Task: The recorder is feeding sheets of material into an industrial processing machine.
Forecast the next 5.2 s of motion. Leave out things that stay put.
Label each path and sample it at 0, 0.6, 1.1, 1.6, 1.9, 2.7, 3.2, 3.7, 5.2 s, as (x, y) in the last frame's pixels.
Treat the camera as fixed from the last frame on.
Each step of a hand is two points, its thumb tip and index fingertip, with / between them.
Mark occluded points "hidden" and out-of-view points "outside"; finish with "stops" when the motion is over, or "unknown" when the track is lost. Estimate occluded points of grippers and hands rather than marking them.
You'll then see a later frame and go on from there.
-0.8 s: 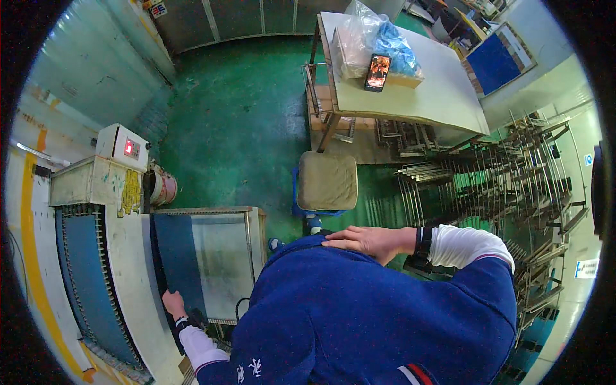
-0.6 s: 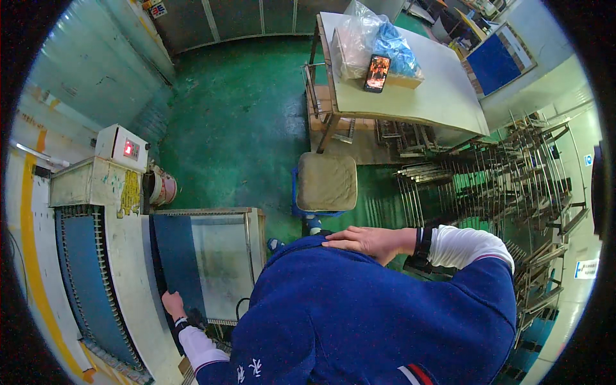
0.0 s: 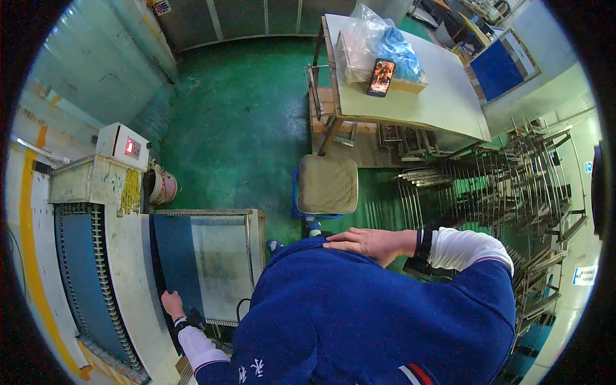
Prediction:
blue rectangular sheet: (175, 260) (175, 260) (175, 261) (175, 261) (175, 261) (171, 263) (112, 300) (129, 297) (107, 287)
left hand: (175, 293)/(170, 291) (175, 292)/(169, 290) (175, 293)/(167, 292) (175, 293)/(169, 291) (175, 293)/(169, 292) (166, 293)/(158, 294) (120, 349)/(115, 351) (167, 352)/(159, 344) (133, 315)/(135, 311)
right hand: (368, 272)/(330, 245) (368, 271)/(329, 244) (367, 272)/(329, 244) (367, 272)/(328, 244) (366, 272)/(325, 244) (365, 268)/(328, 245) (356, 262)/(315, 242) (345, 253)/(305, 241) (347, 257)/(316, 243)

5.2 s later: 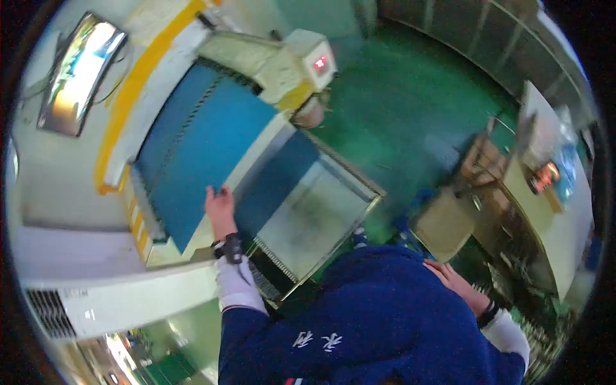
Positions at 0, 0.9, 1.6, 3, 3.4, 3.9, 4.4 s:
blue rectangular sheet: (210, 152) (212, 150) (208, 149) (199, 140) stops
left hand: (208, 189)/(213, 187) (202, 179)/(207, 176) (201, 176)/(206, 172) (255, 195)/(250, 189) (260, 194)/(254, 190) (258, 194)/(254, 189) (248, 190)/(240, 184)
right hand: (433, 295)/(426, 267) (431, 308)/(429, 266) (428, 311)/(425, 269) (417, 300)/(413, 272) (415, 309)/(415, 273) (414, 318)/(416, 276) (420, 318)/(421, 278)

